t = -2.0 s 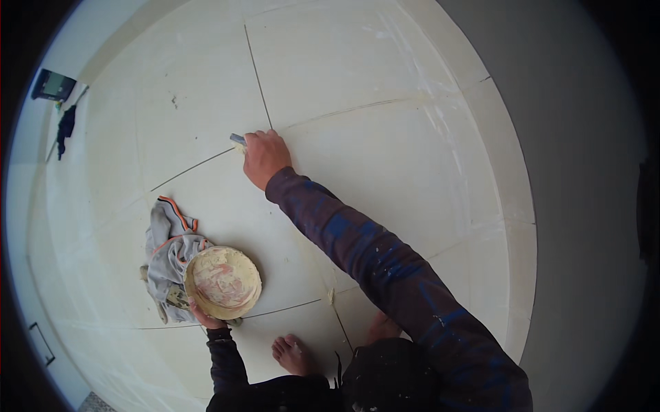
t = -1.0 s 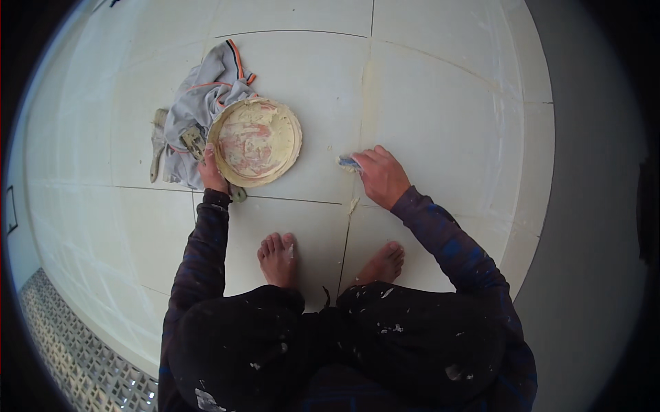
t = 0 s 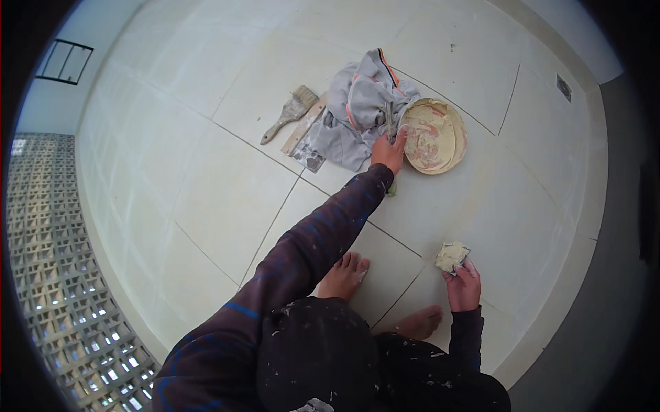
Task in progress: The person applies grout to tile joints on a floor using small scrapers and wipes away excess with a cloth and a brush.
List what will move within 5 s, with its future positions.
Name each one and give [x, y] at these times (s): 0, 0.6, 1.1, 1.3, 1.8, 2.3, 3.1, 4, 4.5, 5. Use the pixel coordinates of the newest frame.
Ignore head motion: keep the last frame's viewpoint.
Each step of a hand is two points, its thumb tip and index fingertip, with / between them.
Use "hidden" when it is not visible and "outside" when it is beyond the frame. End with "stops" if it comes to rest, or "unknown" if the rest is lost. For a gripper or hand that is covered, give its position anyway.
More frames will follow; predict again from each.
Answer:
small blue-grey grout spreader: [452, 257] [460, 245] [582, 212] [575, 165] [543, 96] [525, 69] [535, 66] [520, 90] [499, 182] [497, 147]
round grout bowl: [432, 136] [437, 123] stops
metal putty knife with green handle: [391, 126] [377, 127] [342, 50] [326, 17] [403, 67] [320, 20] [273, 27] outside outside outside
left hand: [405, 129]/[398, 137] [384, 139]/[386, 136] [345, 73]/[352, 56] [320, 39]/[326, 27] [411, 85]/[410, 83] [335, 36]/[335, 42] [290, 49]/[293, 55] outside/[354, 7] outside outside
right hand: [458, 267]/[455, 250] [466, 257]/[464, 239] [588, 222]/[584, 202] [583, 175]/[577, 160] [548, 101]/[545, 92] [527, 75]/[524, 68] [541, 70]/[536, 64] [525, 100]/[524, 91] [503, 189]/[498, 180] [503, 156]/[497, 146]

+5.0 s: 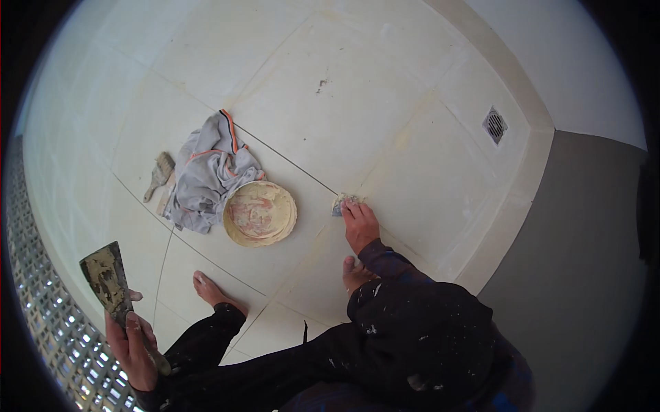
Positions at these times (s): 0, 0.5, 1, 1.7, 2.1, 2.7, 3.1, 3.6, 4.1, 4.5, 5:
small blue-grey grout spreader: [343, 206] [429, 116] [343, 218] [381, 155] [368, 173] [370, 184] [392, 137] [370, 175] [387, 135] [333, 210] [312, 149]
metal putty knife with green handle: [109, 283] [110, 279] [111, 284] [112, 286] [116, 291] [114, 293] [112, 282] [115, 289] [122, 293] [215, 177] [207, 174]
grey cloth with orange trim: [209, 174] [209, 174] [209, 174] [209, 174] [209, 174] [209, 174] [209, 174] [209, 174] [209, 174] [209, 174] [191, 196]
left hand: [128, 312]/[128, 295] [126, 309]/[127, 291] [127, 314]/[128, 295] [128, 316]/[127, 297] [132, 320]/[132, 300] [131, 322]/[134, 305] [129, 312]/[129, 294] [131, 319]/[132, 302] [139, 318]/[141, 310] [222, 192]/[222, 180] [208, 190]/[207, 186]
right hand: [348, 216]/[343, 205] [431, 125]/[432, 113] [352, 226]/[346, 210] [394, 162]/[386, 147] [373, 184]/[374, 172] [376, 201]/[375, 183] [400, 147]/[393, 134] [378, 189]/[377, 175] [392, 147]/[392, 133] [342, 215]/[334, 213] [321, 146]/[307, 140]

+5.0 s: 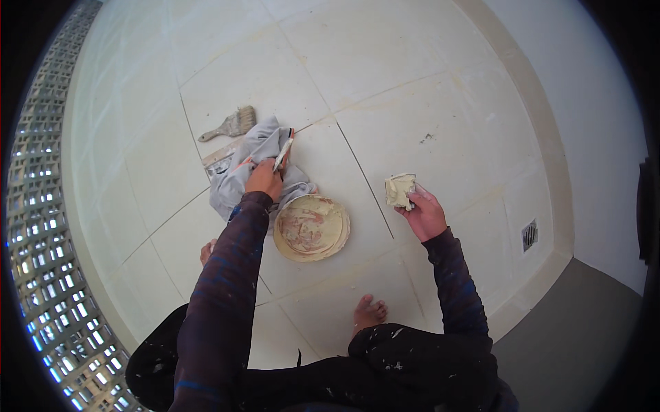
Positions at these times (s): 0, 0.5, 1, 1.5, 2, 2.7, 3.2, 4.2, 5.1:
small blue-grey grout spreader: [400, 191] [338, 123] [387, 207] [383, 173] [394, 220] [388, 242] [351, 263] [349, 263] [344, 245]
metal putty knife with green handle: [283, 154] [178, 247] [74, 294] [76, 307] [76, 294] [241, 266] [291, 256] [280, 254] [328, 284]
grey cloth with orange trim: [256, 165] [259, 179] stops
left hand: [276, 170]/[275, 165] [171, 258]/[183, 246] [95, 294]/[98, 272] [94, 304]/[97, 283] [97, 295]/[99, 271] [280, 273]/[274, 259] [337, 277]/[315, 258] [331, 272]/[308, 254] [333, 278]/[323, 264]
right hand: [410, 193]/[399, 180] [350, 124]/[340, 119] [396, 216]/[388, 205] [397, 180]/[385, 166] [404, 227]/[394, 218] [402, 250]/[385, 233] [366, 273]/[344, 256] [362, 271]/[343, 255] [354, 262]/[336, 248]

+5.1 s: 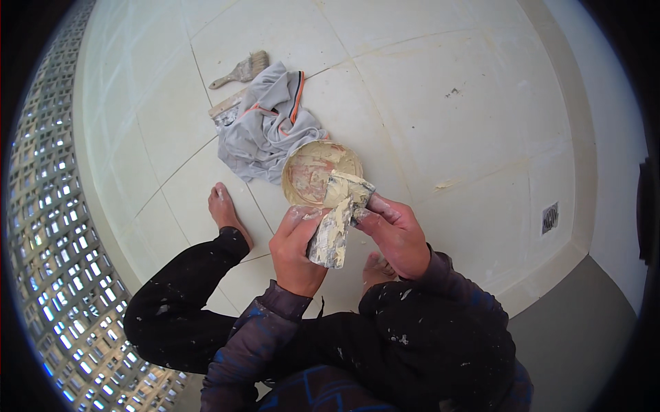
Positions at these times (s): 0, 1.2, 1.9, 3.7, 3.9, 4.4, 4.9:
small blue-grey grout spreader: [351, 194] [376, 105] [389, 157] [365, 86] [391, 139] [387, 133] [411, 197]
metal putty knife with green handle: [330, 236] [325, 229] [320, 226] [323, 227] [316, 221] [322, 232] [325, 225]
left hand: [336, 230]/[326, 214] [336, 244]/[330, 243] [333, 241]/[327, 241] [332, 240]/[326, 242] [327, 234]/[321, 236] [330, 245]/[325, 241] [336, 242]/[331, 239]
right hand: [360, 214]/[342, 196] [392, 106]/[379, 98] [398, 160]/[393, 127] [377, 85]/[366, 78] [402, 147]/[391, 138] [403, 139]/[391, 127] [417, 211]/[410, 198]

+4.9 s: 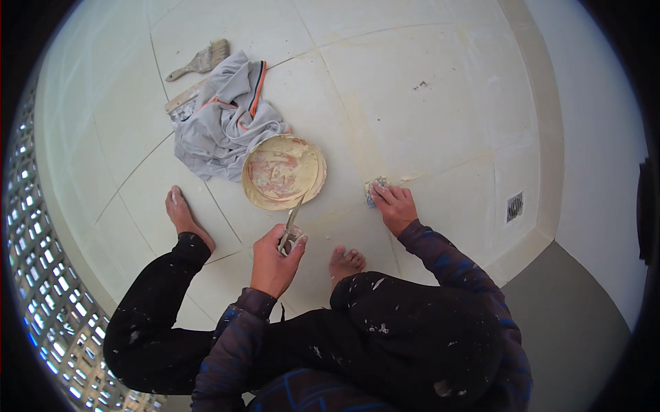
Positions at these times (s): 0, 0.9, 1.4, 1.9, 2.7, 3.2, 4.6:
small blue-grey grout spreader: [375, 190] [347, 144] [209, 92] [218, 155] [309, 56] [311, 57] [320, 50]
round grout bowl: [285, 172] [285, 172] [285, 172] [299, 198] stops
metal putty knife with green handle: [290, 224] [253, 213] [52, 313] [104, 188] [189, 102] [137, 97] [184, 75]
grey cloth with orange trim: [226, 117] [226, 117] [218, 139] [237, 199] [248, 198] stops
wide scraper with wooden grip: [183, 106] [183, 106] [183, 106] [183, 106] [178, 119] [152, 112] [135, 107]
left hand: [303, 241]/[297, 238] [276, 231]/[268, 230] [78, 306]/[73, 294] [125, 187]/[123, 193] [189, 110]/[187, 105] [146, 98]/[142, 103] [181, 81]/[184, 71]
right hand: [382, 203]/[375, 191] [358, 152]/[350, 139] [210, 93]/[210, 87] [222, 154]/[220, 153] [307, 67]/[313, 57] [310, 66]/[318, 56] [323, 59]/[327, 50]

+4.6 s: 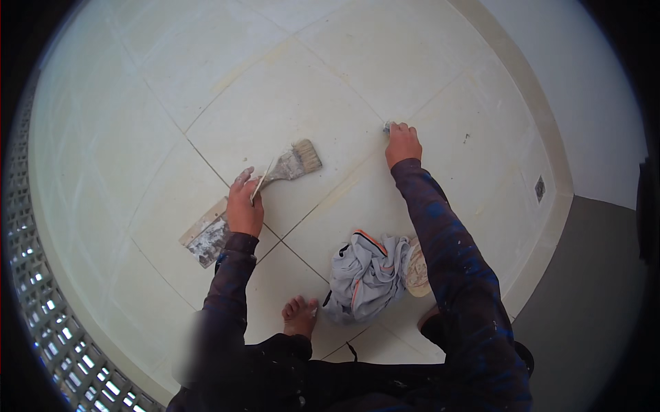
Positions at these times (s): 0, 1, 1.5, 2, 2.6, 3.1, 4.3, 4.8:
small blue-grey grout spreader: [388, 129] [347, 217] [497, 200] [434, 216] [375, 162] [314, 215] [330, 219] [298, 230]
metal putty knife with green handle: [259, 184] [225, 191] [197, 220] [204, 215] [202, 234] [211, 284] [285, 175] [226, 185]
wide scraper with wooden grip: [210, 235] [226, 247] [229, 233] [231, 236] [228, 251] [230, 293] [240, 357] [240, 357]
wooden-handled paintbrush: [290, 165] [290, 165] [290, 165] [290, 165] [290, 165] [290, 165] [285, 164] [235, 170]
left hand: [256, 192]/[259, 181] [234, 205]/[230, 198] [207, 230]/[196, 224] [204, 224]/[200, 209] [211, 247]/[202, 237] [219, 294]/[208, 289] [277, 182]/[275, 172] [234, 191]/[224, 188]
right hand: [395, 138]/[393, 127] [358, 221]/[355, 210] [499, 202]/[498, 194] [438, 223]/[438, 211] [378, 170]/[379, 158] [322, 224]/[317, 210] [334, 230]/[334, 217] [302, 239]/[295, 228]

